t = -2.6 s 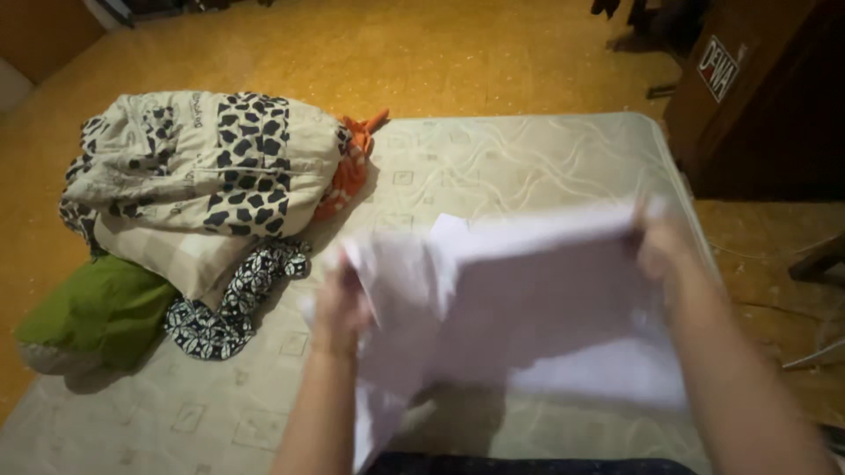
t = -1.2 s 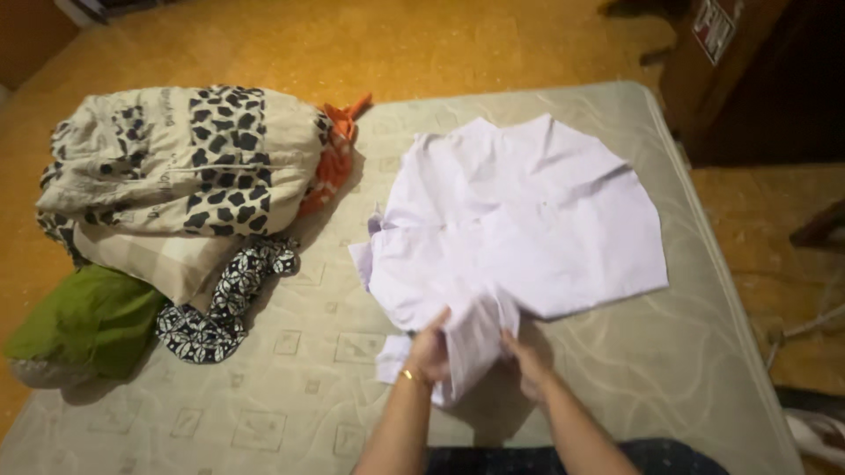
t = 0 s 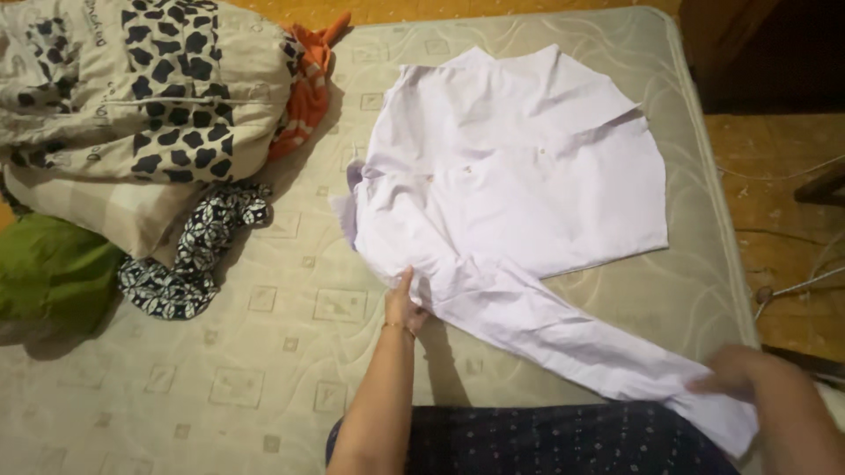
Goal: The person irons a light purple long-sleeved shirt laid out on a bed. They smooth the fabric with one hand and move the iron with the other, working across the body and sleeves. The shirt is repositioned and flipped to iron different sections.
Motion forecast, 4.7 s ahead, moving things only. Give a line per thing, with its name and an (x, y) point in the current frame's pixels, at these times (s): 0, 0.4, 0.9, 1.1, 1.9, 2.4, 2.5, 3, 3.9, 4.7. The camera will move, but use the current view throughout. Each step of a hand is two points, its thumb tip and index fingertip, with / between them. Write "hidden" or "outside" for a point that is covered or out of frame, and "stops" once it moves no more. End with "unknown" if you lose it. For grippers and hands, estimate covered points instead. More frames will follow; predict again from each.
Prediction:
light purple long-sleeved shirt: (502, 211) (510, 199) (506, 191) (503, 194) (509, 186) (500, 186) (502, 184) (505, 174) stops
left hand: (410, 272)/(421, 278) (392, 283)/(388, 285) (406, 246)/(402, 246) (409, 259)/(407, 265) (519, 243)/(513, 234) (519, 220)/(507, 213) (517, 221)/(506, 211) (628, 354)/(643, 319) (643, 368)/(649, 330) (639, 358)/(655, 326)
right hand: (682, 370)/(699, 365) (591, 221)/(580, 232) (560, 211)/(564, 203) (525, 255)/(532, 243) (674, 366)/(689, 359) (717, 377)/(734, 378) (723, 375)/(746, 377) (727, 385)/(721, 394) (692, 396)/(725, 389) (689, 365)/(707, 338)

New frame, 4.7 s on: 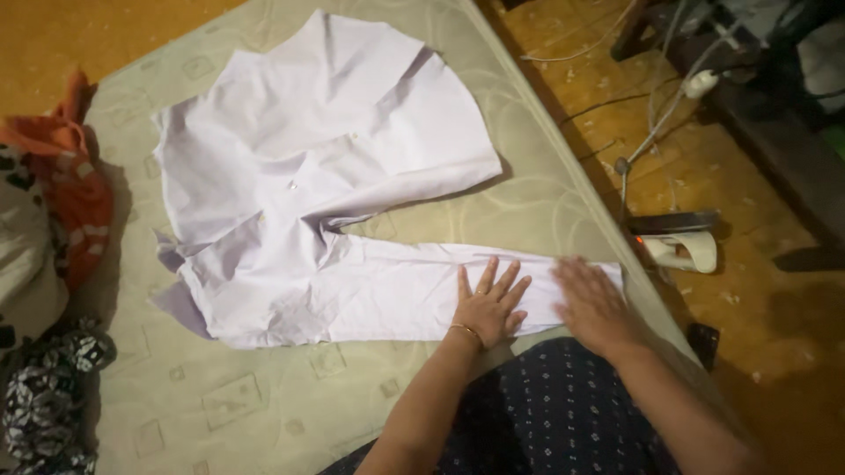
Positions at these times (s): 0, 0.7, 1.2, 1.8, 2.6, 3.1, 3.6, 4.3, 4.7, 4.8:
light purple long-sleeved shirt: (330, 195) (339, 192) (339, 192) (339, 192) (346, 190) (349, 185) (322, 194) stops
cream corded clothes iron: (676, 243) (676, 243) (676, 243) (628, 235) (410, 314) (370, 310) (330, 323) (293, 337) (254, 338) (261, 341)
left hand: (526, 317)/(526, 277) (409, 275)/(365, 247) (379, 355)/(336, 336) (353, 363)/(311, 355) (235, 324)/(250, 310) (259, 340)/(263, 338) (292, 371)/(254, 357) (254, 381)/(219, 383) stops
right hand: (567, 301)/(572, 267) (581, 309)/(590, 267) (667, 272)/(692, 257) (599, 258)/(618, 232) (373, 334)/(388, 298) (332, 332)/(351, 302) (289, 346)/(312, 316) (252, 361)/(274, 332) (212, 363)/(236, 335) (217, 366)/(239, 337)

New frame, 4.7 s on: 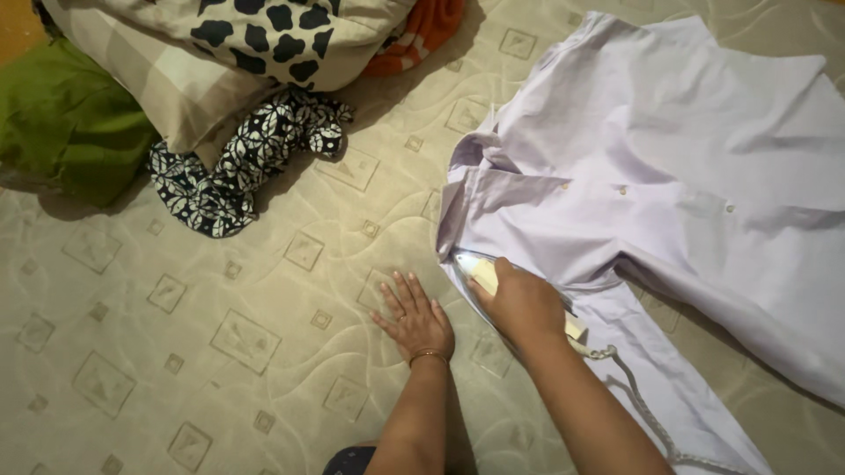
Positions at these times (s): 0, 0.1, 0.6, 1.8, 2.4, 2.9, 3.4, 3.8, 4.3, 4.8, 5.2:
cream corded clothes iron: (512, 297) (519, 308) (519, 305) (502, 305) (513, 311) (579, 365) (638, 326) (561, 313) (676, 344) (685, 428) (676, 436)
right hand: (471, 285)/(502, 278) (477, 294)/(506, 285) (474, 299)/(502, 288) (460, 296)/(486, 283) (475, 302)/(500, 292) (544, 351)/(564, 337) (587, 326)/(611, 308) (518, 325)/(540, 305) (620, 340)/(648, 320) (648, 401)/(679, 402) (636, 408)/(672, 403)

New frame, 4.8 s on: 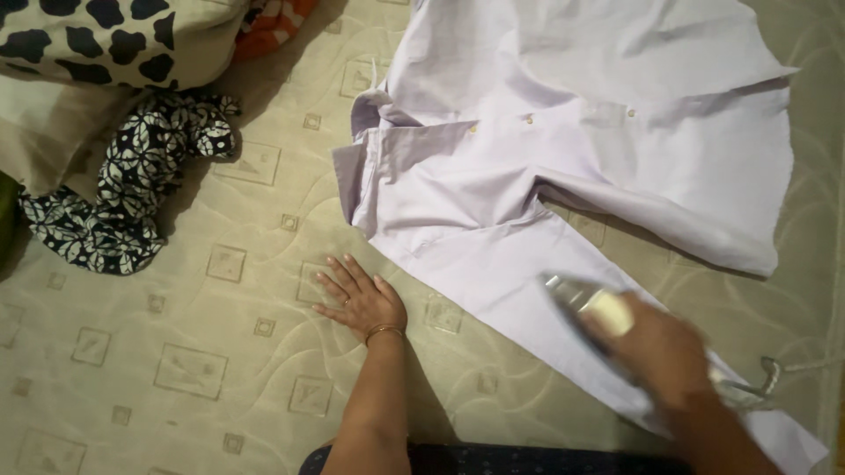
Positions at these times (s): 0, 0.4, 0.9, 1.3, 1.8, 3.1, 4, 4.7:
cream corded clothes iron: (621, 332) (614, 341) (596, 289) (588, 275) (582, 278) (564, 292) (526, 282) (534, 320)
right hand: (585, 317)/(614, 309) (575, 326)/(608, 312) (568, 267)/(607, 257) (568, 250)/(606, 257) (562, 252)/(599, 261) (536, 264)/(572, 268) (487, 270)/(522, 265) (493, 334)/(511, 300)

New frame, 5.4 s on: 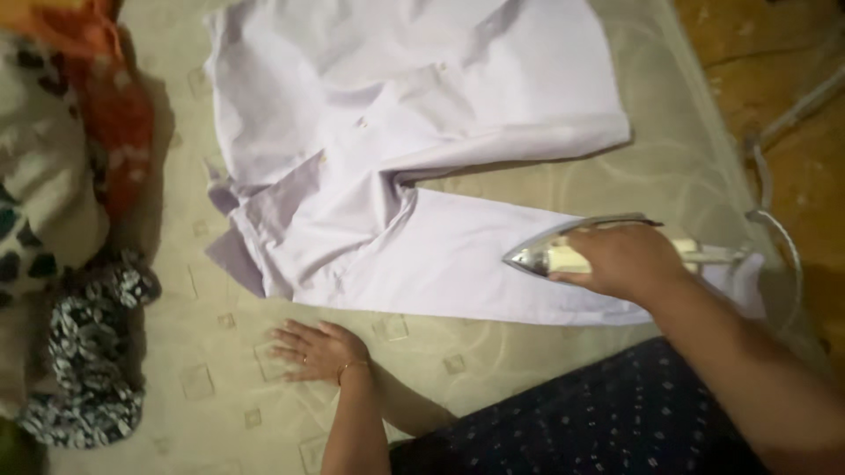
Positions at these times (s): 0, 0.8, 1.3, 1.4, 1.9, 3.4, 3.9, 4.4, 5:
cream corded clothes iron: (594, 251) (613, 269) (602, 273) (607, 260) (597, 251) (558, 246) (597, 242) (565, 226) (568, 236)
left hand: (321, 323)/(283, 322) (445, 309)/(366, 312) (446, 312)/(368, 313) (449, 313)/(371, 314) (460, 319)/(380, 322) (468, 357)/(402, 310) (388, 327)/(326, 263) (375, 306)/(350, 261) (390, 307)/(370, 275)
right hand: (557, 280)/(574, 247) (552, 329)/(564, 285) (546, 326)/(560, 283) (556, 313)/(572, 273) (560, 308)/(574, 268) (505, 269)/(538, 238) (556, 271)/(574, 235) (529, 259)/(539, 229) (536, 264)/(544, 240)

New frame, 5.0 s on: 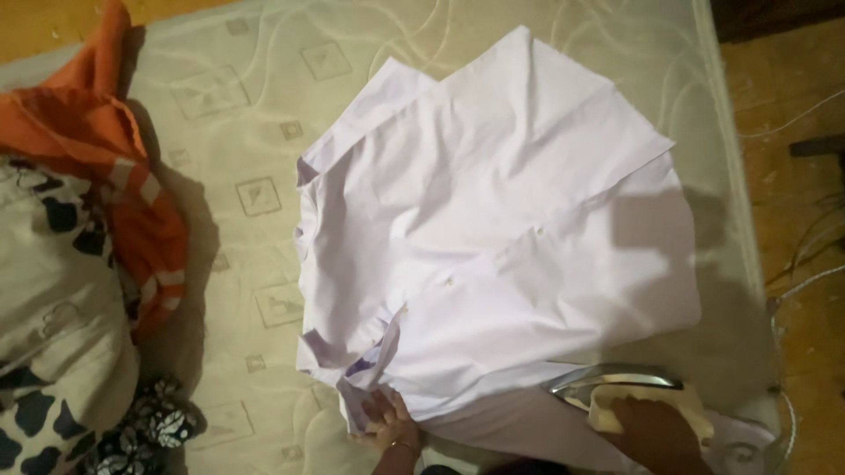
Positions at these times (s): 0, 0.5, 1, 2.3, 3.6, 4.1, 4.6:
cream corded clothes iron: (631, 402) (652, 416) (629, 465) (621, 474) (623, 456) (597, 472) outside
left hand: (420, 429)/(393, 385) (418, 427)/(399, 378) (437, 440)/(427, 404) outside (508, 452)/(505, 418) (496, 458)/(480, 421) (486, 452)/(465, 418)
right hand: (599, 428)/(602, 395) (617, 435)/(633, 400) outside/(615, 436) outside/(610, 449) (590, 464)/(624, 433) outside/(593, 443) outside/(611, 448)

